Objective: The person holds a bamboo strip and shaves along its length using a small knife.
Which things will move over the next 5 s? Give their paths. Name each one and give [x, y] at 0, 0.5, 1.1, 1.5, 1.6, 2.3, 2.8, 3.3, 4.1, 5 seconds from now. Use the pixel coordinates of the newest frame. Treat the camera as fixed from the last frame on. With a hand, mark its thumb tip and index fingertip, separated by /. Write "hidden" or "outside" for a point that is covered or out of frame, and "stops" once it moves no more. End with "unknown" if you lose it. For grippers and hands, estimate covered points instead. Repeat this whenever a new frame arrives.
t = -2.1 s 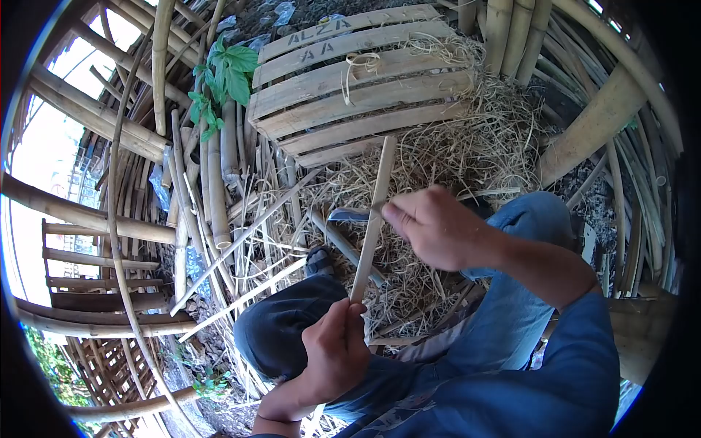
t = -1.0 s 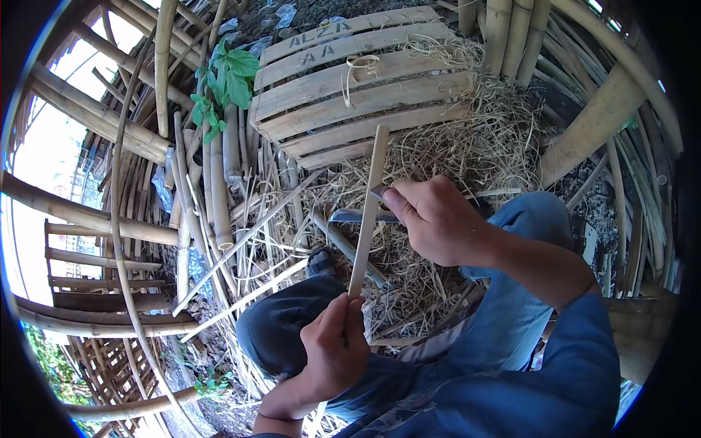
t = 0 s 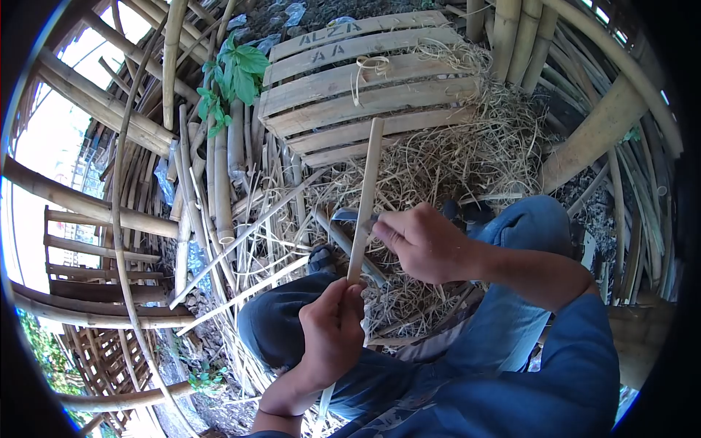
long flat bamboo strip: [357, 254] [347, 237] [355, 245] [353, 243] [351, 243] [357, 247] [358, 243] [367, 244] [366, 246] [379, 254]
small knife with green handle: [371, 223] [363, 241] [364, 232] [361, 221] [360, 219] [369, 225] [371, 204] [385, 170] [383, 183] [409, 135]
left hand: [354, 289]/[362, 290] [349, 276]/[356, 274] [358, 272]/[362, 275] [354, 269]/[365, 273] [352, 269]/[363, 273] [359, 273]/[363, 281] [360, 272]/[363, 282] [365, 279]/[371, 283] [365, 280]/[373, 289] [374, 293]/[378, 299]
right hand: [376, 232]/[388, 242] [370, 243]/[384, 243] [366, 240]/[387, 230] [370, 225]/[386, 219] [370, 219]/[386, 215] [372, 235]/[389, 224] [382, 211]/[395, 203] [386, 177]/[404, 171] [394, 193]/[406, 192] [412, 142]/[425, 138]

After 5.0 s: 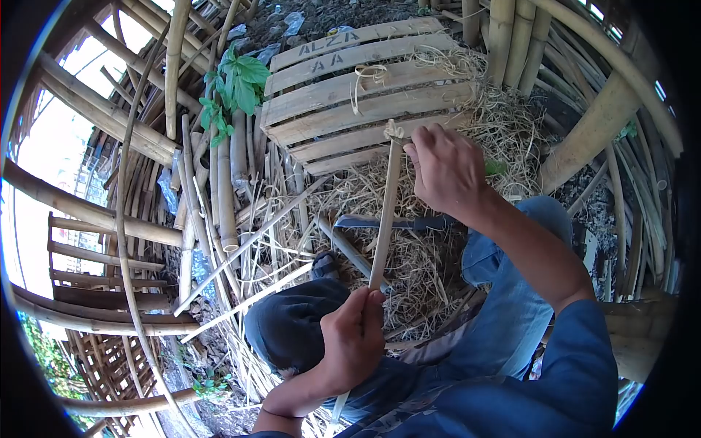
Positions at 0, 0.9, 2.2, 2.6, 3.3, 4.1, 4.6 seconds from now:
long flat bamboo strip: [380, 256] [364, 254] [385, 233] [399, 235] [394, 237] [390, 233] [401, 235]
small knife with green handle: [406, 141] hidden [417, 199] [452, 185] [390, 269] [395, 254] [476, 177]
left hand: [375, 294]/[380, 300] [363, 291]/[368, 292] [384, 266]/[402, 262] [393, 279]/[408, 274] [385, 282]/[397, 277] [384, 278]/[393, 269] [389, 294]/[401, 287]
right hand: [409, 148]/[421, 143] [435, 114]/[440, 133] [380, 194]/[399, 214] [406, 132]/[415, 152] [394, 270]/[391, 281] [395, 248]/[403, 265] [446, 138]/[447, 157]

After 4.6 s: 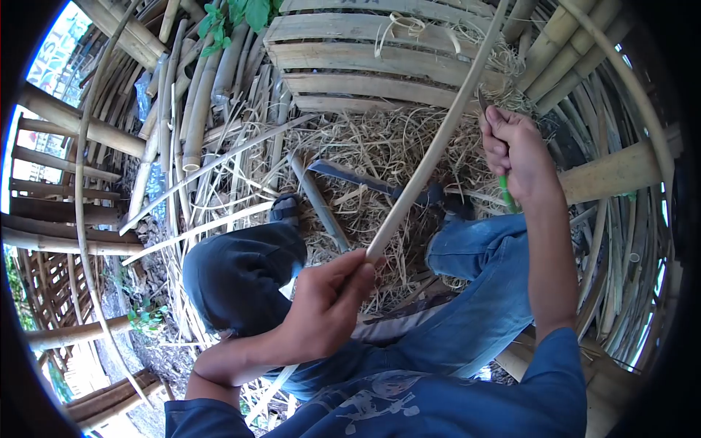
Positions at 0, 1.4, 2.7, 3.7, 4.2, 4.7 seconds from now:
long flat bamboo strip: [403, 204] [364, 206] [370, 196] [378, 199] [367, 206] [368, 202]
small knife with green handle: [501, 170] [385, 181] [400, 173] [389, 182] [384, 186] [392, 174]
left hand: [372, 270]/[384, 264] [353, 252]/[366, 243] [353, 259]/[365, 245] [355, 267]/[366, 260] [350, 265]/[362, 254] [350, 266]/[358, 256]
right hand: [483, 117]/[479, 136] [388, 189]/[404, 194] [405, 182]/[418, 187] [412, 158]/[422, 174] [391, 195]/[406, 198] [397, 181]/[414, 182]

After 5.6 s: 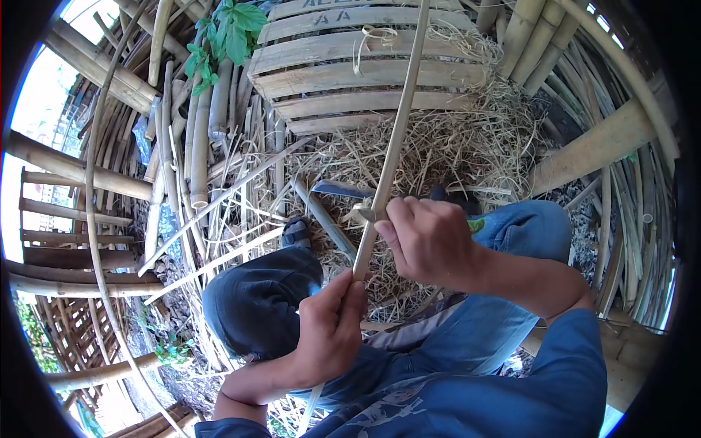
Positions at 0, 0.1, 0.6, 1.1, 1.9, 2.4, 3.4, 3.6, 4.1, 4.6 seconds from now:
long flat bamboo strip: [382, 197] [383, 197] [382, 197] [380, 207] [415, 207] [441, 213] [382, 206] [384, 201] [394, 206] [410, 208]
small knife with green handle: [377, 216] [377, 219] [380, 214] [398, 176] [454, 99] [500, 74] [370, 230] [376, 217] [428, 139] [457, 104]
left hand: [361, 287]/[370, 275] [360, 286]/[370, 274] [364, 286]/[371, 281] [364, 288]/[369, 283] [371, 324]/[375, 313] [363, 349]/[370, 340] [355, 284]/[353, 266] [359, 283]/[356, 262] [363, 290]/[360, 273] [359, 315]/[359, 296]
right hand: [380, 222]/[400, 217] [380, 230]/[401, 226] [387, 223]/[403, 217] [396, 184]/[414, 182] [457, 103]/[459, 119] [508, 70]/[507, 89] [377, 238]/[396, 233] [384, 222]/[403, 221] [428, 145]/[441, 151] [461, 110]/[469, 121]

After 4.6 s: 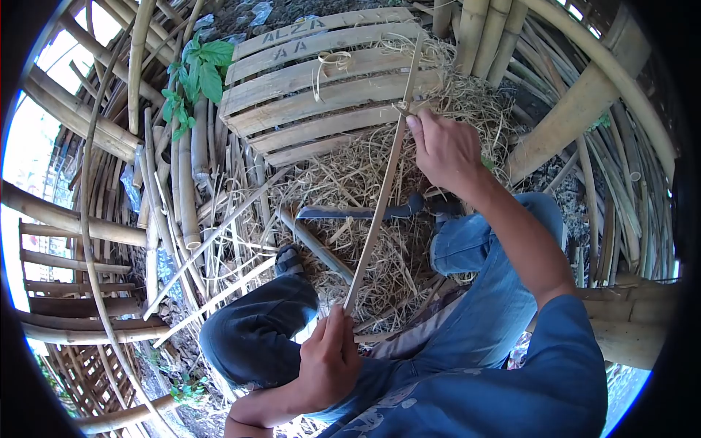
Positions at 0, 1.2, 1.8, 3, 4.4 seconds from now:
long flat bamboo strip: [378, 219] [325, 244] [351, 237] [344, 235] [348, 232]
small knife with green handle: [407, 113] [360, 226] [343, 280] [341, 277] [364, 213]
left hand: [346, 324]/[343, 307] [320, 295]/[330, 278] [346, 293]/[356, 295] [351, 292]/[357, 282] [352, 299]/[356, 291]
right hand: [411, 118]/[422, 127] [352, 238]/[365, 244] [346, 280]/[356, 293] [344, 278]/[359, 294] [368, 208]/[376, 223]

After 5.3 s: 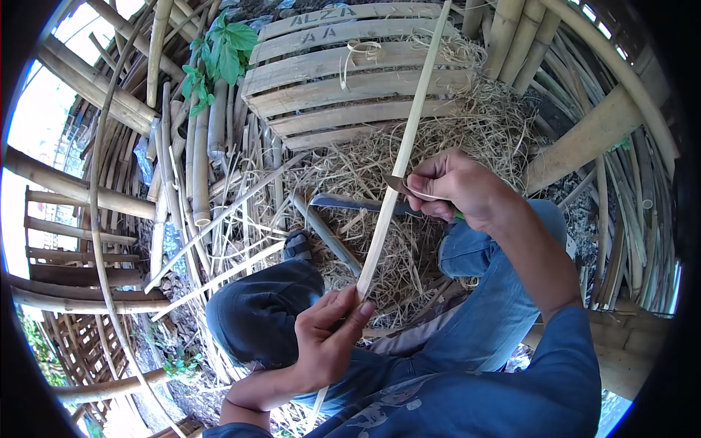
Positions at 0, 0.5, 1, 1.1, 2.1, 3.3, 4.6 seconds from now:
long flat bamboo strip: [384, 219] [406, 208] [350, 208] [348, 208] [353, 207] [440, 196] [353, 210]
small knife with green handle: [407, 189] [503, 143] [366, 212] [361, 226] [357, 229] hidden [371, 181]
left hand: [369, 307]/[370, 291] [367, 323]/[368, 317] [350, 278]/[352, 270] [340, 269]/[359, 276] [341, 271]/[361, 293] [352, 339]/[356, 365] [338, 283]/[335, 267]
right hand: [405, 178]/[412, 202] [489, 87]/[484, 107] [372, 221]/[383, 228] [365, 234]/[381, 231] [364, 237]/[381, 232] [528, 72]/[513, 90] [380, 189]/[401, 184]

